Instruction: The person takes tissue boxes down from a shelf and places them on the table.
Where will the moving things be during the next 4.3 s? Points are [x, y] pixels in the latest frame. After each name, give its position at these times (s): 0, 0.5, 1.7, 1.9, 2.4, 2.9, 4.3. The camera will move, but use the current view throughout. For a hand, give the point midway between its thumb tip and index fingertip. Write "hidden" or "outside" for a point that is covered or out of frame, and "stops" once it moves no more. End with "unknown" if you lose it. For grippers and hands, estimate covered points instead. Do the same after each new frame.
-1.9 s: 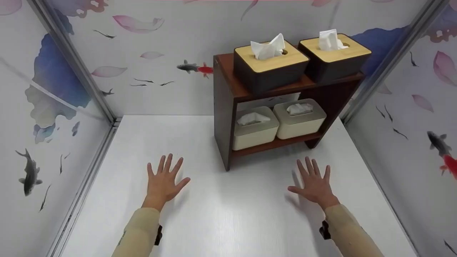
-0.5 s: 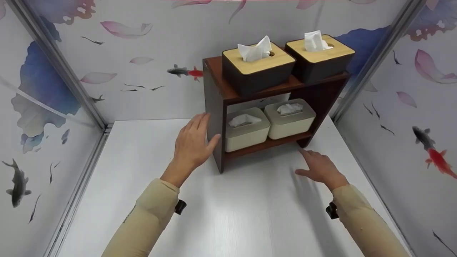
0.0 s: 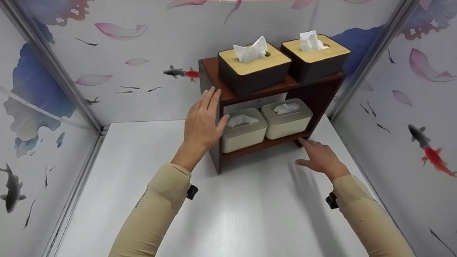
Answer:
reddish-brown wooden shelf: [266, 106] [266, 105] [256, 105] [251, 104] [240, 102] [229, 101] [229, 101]
left hand: [227, 104] [227, 101] [203, 95] [196, 93] [182, 89] [167, 88] [180, 94]
right hand: [301, 151] [300, 149] [330, 100] [328, 95] [313, 95] [299, 97] [306, 85]

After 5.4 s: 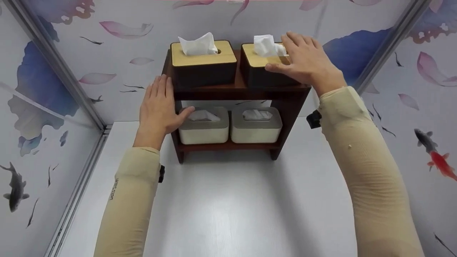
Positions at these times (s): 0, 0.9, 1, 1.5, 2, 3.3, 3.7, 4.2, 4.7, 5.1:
dark tissue box with bamboo lid: [275, 64] [275, 64] [275, 64] [275, 66] [275, 66] [272, 69] [274, 72] [276, 81] [275, 93] [274, 103]
right hand: [277, 52] [263, 51] [262, 53] [263, 66] [262, 66] [262, 65] [262, 73] [267, 84] [265, 93] [265, 104]

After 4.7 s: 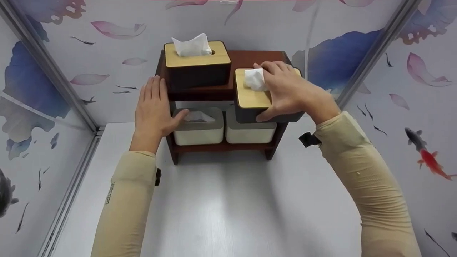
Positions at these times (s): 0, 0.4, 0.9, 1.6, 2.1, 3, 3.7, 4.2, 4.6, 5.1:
dark tissue box with bamboo lid: [269, 94] [270, 103] [264, 121] [265, 142] [270, 155] [286, 170] [302, 174] [309, 178] stops
right hand: [259, 94] [259, 105] [254, 122] [257, 144] [262, 155] [279, 170] [296, 174] [303, 177] stops

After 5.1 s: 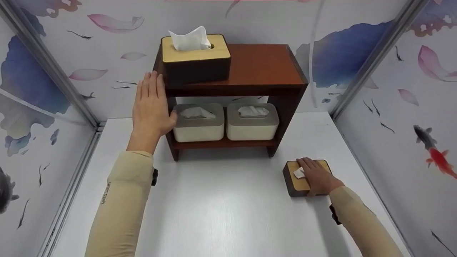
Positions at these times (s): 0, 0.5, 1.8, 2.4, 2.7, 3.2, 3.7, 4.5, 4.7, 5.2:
right hand: [304, 177] [305, 179] [264, 157] [242, 143] [237, 134] [238, 97] [243, 84] [218, 58] [214, 55] [204, 49]

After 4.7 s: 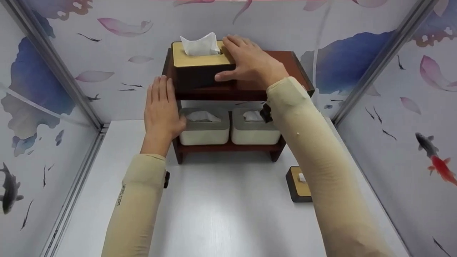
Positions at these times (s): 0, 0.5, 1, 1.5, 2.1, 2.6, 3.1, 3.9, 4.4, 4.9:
dark tissue box with bamboo lid: [206, 63] [205, 63] [206, 63] [206, 65] [209, 68] [212, 72] [218, 77] [229, 95] [234, 113] [240, 127]
right hand: [224, 60] [213, 55] [205, 51] [208, 64] [208, 71] [209, 71] [214, 74] [224, 93] [231, 112] [237, 130]

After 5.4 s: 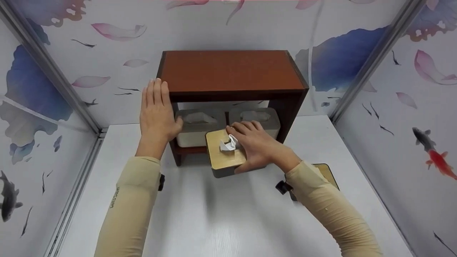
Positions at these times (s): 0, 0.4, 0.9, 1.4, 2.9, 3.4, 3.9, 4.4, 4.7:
dark tissue box with bamboo lid: [238, 150] [237, 162] [241, 177] [255, 183] [265, 184] stops
right hand: [234, 150] [233, 162] [238, 177] [251, 183] [263, 185] [264, 184] [263, 177] [257, 173] [251, 168]

